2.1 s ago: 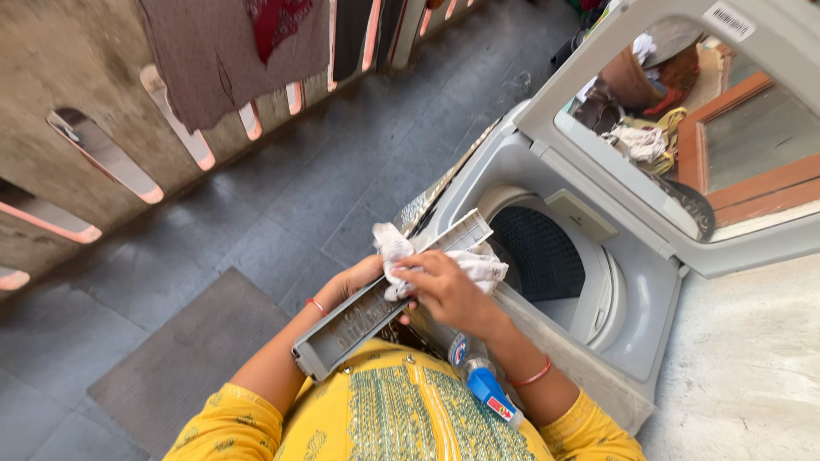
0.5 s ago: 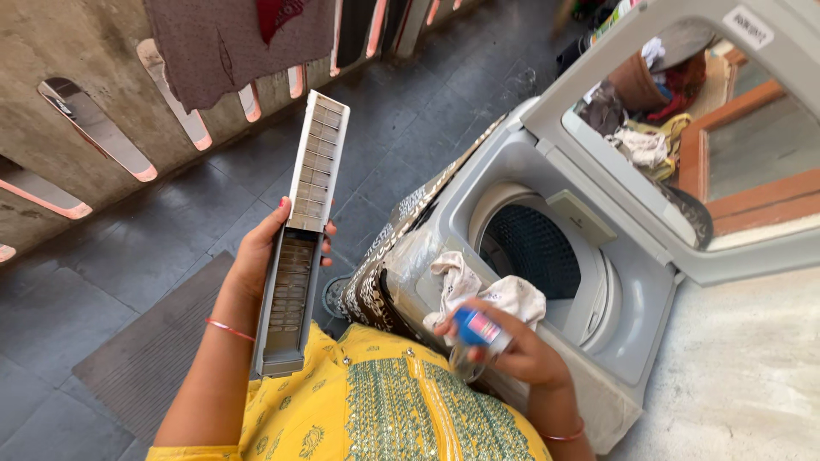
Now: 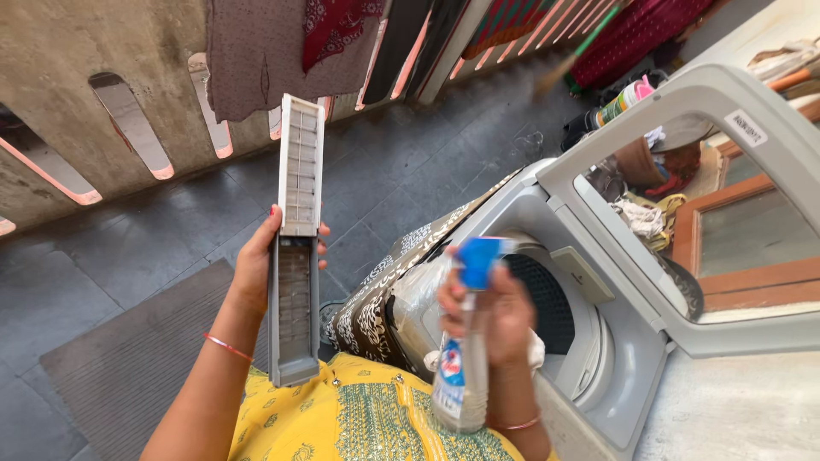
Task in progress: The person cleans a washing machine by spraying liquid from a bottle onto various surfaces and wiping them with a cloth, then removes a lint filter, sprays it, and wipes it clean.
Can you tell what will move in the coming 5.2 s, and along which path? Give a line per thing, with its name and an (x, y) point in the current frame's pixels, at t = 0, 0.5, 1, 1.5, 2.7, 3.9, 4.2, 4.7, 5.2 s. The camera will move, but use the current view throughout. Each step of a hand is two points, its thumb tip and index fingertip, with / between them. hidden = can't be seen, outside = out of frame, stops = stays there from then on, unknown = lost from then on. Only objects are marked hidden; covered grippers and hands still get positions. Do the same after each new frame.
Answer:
grey and white lint filter: (297, 238) (301, 250) (306, 251) (324, 257) (319, 255) (324, 199) (287, 156) (266, 149) (249, 150)
clear spray bottle with blue nozzle: (464, 346) (444, 345) (433, 322) (400, 321) (433, 270) (421, 269) (400, 288) (413, 305) (430, 319)
left hand: (272, 206)/(317, 208) (278, 216)/(320, 220) (287, 220)/(329, 225) (308, 220)/(350, 230) (306, 212)/(348, 226) (294, 164)/(345, 176) (242, 134)/(293, 121) (215, 131)/(271, 121) (195, 138)/(246, 120)
right hand: (506, 264)/(451, 250) (431, 300)/(435, 270) (448, 290)/(451, 261) (364, 313)/(372, 307) (394, 236)/(402, 241) (375, 225)/(387, 231) (368, 243)/(370, 250) (379, 268)/(381, 268) (389, 284)/(399, 289)

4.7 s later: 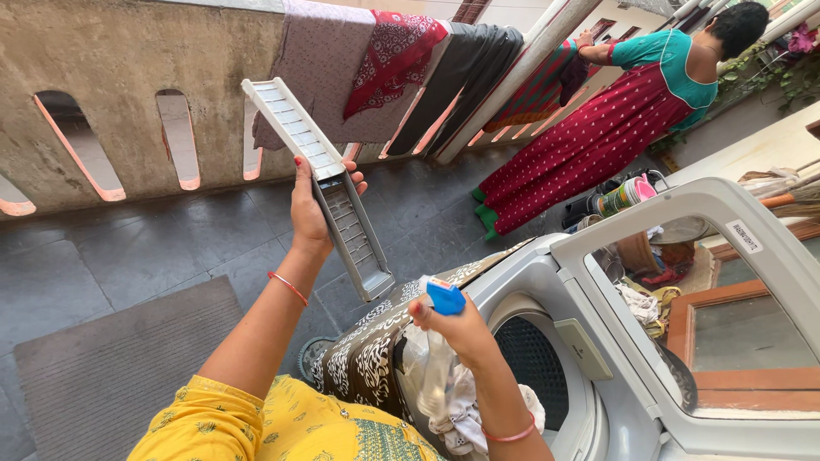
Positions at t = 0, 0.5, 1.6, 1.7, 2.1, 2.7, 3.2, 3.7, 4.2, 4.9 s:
grey and white lint filter: (331, 182) (314, 180) (301, 201) (303, 200) (311, 200) (322, 201) (327, 199) (348, 250) (344, 235) (366, 231)
clear spray bottle with blue nozzle: (438, 348) (453, 365) (428, 347) (425, 344) (421, 335) (410, 325) (401, 318) (409, 314) (411, 351) (399, 361)
left hand: (293, 159)/(339, 158) (272, 162)/(316, 153) (268, 195)/(285, 185) (271, 194)/(288, 185) (287, 194)/(302, 190) (306, 191)/(309, 190) (312, 190)/(313, 188) (310, 203)/(337, 209) (334, 204)/(361, 217) (355, 202)/(382, 214)
right hand: (416, 306)/(415, 307) (424, 324)/(428, 330) (399, 301)/(408, 310) (394, 302)/(409, 309) (390, 293)/(406, 304) (377, 275)/(400, 292) (368, 277)/(384, 287) (446, 256)/(432, 267) (439, 296)/(416, 289) (392, 309)/(391, 328)

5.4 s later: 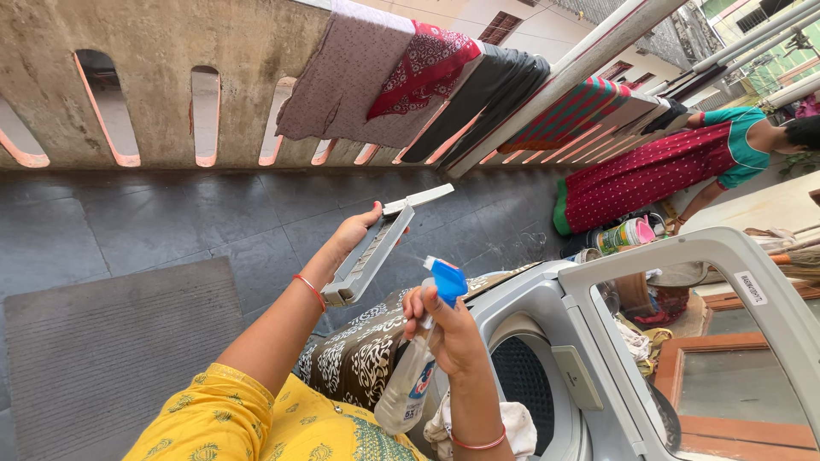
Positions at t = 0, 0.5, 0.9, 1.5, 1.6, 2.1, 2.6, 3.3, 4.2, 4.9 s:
grey and white lint filter: (384, 233) (389, 234) (390, 241) (396, 248) (397, 249) (399, 249) (418, 253) (438, 262) (416, 267) (409, 344)
white cloth: (500, 425) (500, 425) (500, 425) (500, 425) (500, 425) (500, 425) (500, 425) (500, 425) (500, 425) (501, 381)
clear spray bottle with blue nozzle: (418, 352) (429, 336) (447, 324) (464, 317) (472, 317) (518, 344) outside outside outside outside
left hand: (378, 202)/(402, 218) (384, 203)/(408, 220) (389, 208)/(411, 232) (397, 212)/(415, 239) (398, 214)/(416, 244) (404, 216)/(426, 238) (424, 227)/(435, 250) (426, 262)/(444, 264) (414, 245)/(425, 271) (421, 335)/(429, 319)
right hand: (435, 288)/(419, 308) (458, 274)/(438, 295) (481, 264)/(457, 282) (499, 260)/(471, 272) (507, 261)/(475, 262) (562, 317)/(535, 308) outside outside outside (523, 379)/(535, 372)

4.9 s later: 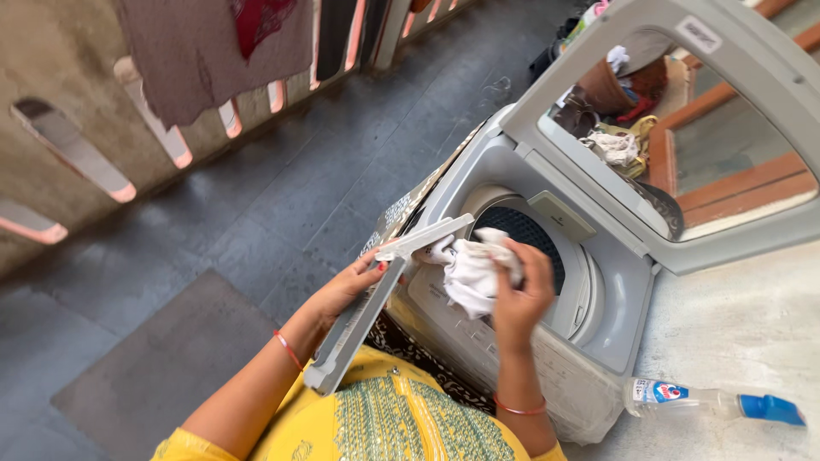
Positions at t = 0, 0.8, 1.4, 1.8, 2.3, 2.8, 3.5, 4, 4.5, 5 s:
grey and white lint filter: (382, 279) (394, 292) (395, 294) (394, 287) (345, 205) (282, 127) (353, 203) (327, 173) (317, 250) (300, 177)
white cloth: (474, 271) (415, 276) (415, 282) (431, 281) (460, 273) (459, 277) (382, 127) (332, 210) (334, 133) (343, 201)
left hand: (385, 267)/(394, 245) (396, 281)/(409, 265) (396, 284)/(410, 269) (399, 279)/(411, 265) (348, 204)/(355, 194) (242, 147)/(308, 125) (347, 193)/(363, 161) (320, 175)/(336, 148) (354, 188)/(363, 166) (274, 162)/(327, 169)
right hand: (496, 257)/(504, 246) (436, 270)/(418, 245) (438, 270)/(413, 256) (448, 259)/(429, 237) (493, 237)/(491, 217) (491, 230)/(499, 224) (390, 78)/(397, 24) (348, 227)/(326, 194) (403, 92)/(380, 35) (409, 179)/(401, 151)

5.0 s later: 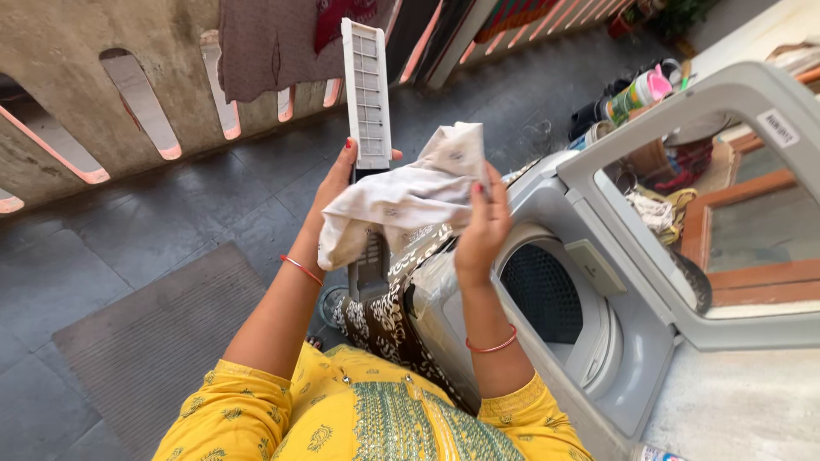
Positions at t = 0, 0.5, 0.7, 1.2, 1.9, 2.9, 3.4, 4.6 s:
grey and white lint filter: (370, 164) (379, 160) (366, 162) (388, 176) (382, 171) (384, 199) (411, 268) (418, 253)
white cloth: (407, 195) (369, 229) (363, 247) (444, 229) (433, 254) (375, 250) (433, 238) (460, 226)
left hand: (351, 146)/(395, 161) (356, 147)/(388, 148) (341, 134)/(376, 135) (366, 143)/(402, 155) (381, 151)/(392, 130) (344, 120)/(392, 134) (425, 164)/(453, 185) (449, 204)/(448, 172)
right hand: (471, 186)/(468, 158) (383, 246)/(378, 197) (380, 270)/(369, 224) (464, 224)/(456, 189) (507, 264)/(505, 246) (368, 276)/(375, 236) (437, 203)/(452, 167) (466, 179)/(468, 175)

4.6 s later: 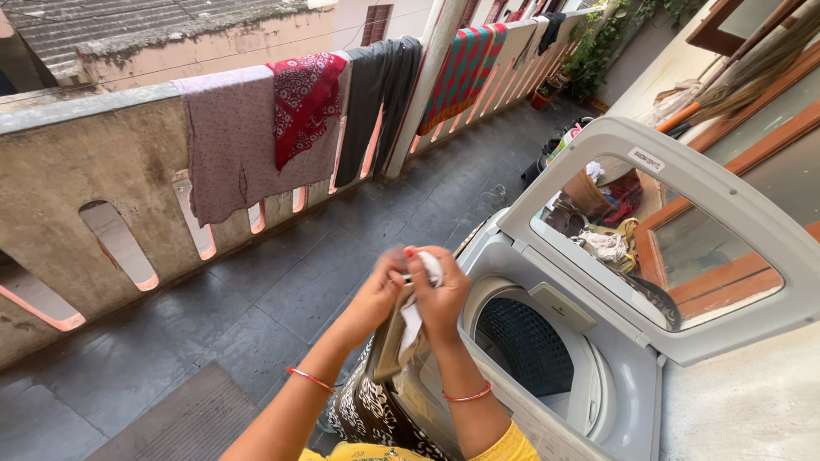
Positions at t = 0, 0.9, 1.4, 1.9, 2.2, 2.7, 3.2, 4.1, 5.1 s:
grey and white lint filter: (388, 330) (400, 318) (395, 307) (356, 274) (368, 293) (373, 278) (361, 308) (339, 303) (378, 342)
white cloth: (418, 297) (421, 306) (413, 301) (386, 363) (409, 309) (389, 298) (403, 336) (354, 363) (368, 266)
left hand: (406, 280)/(403, 252) (419, 338)/(416, 290) (402, 295)/(408, 293) (343, 242)/(356, 259) (363, 252)/(371, 261) (350, 264)/(382, 263) (338, 250)/(357, 254) (304, 254)/(334, 276) (363, 268)/(391, 264)
right hand: (413, 255)/(416, 252) (425, 256)/(418, 270) (431, 267)/(434, 237) (385, 321)/(394, 280) (420, 274)/(431, 236) (362, 315)/(359, 277) (444, 293)/(430, 276) (345, 370)/(346, 328) (365, 275)/(373, 238)

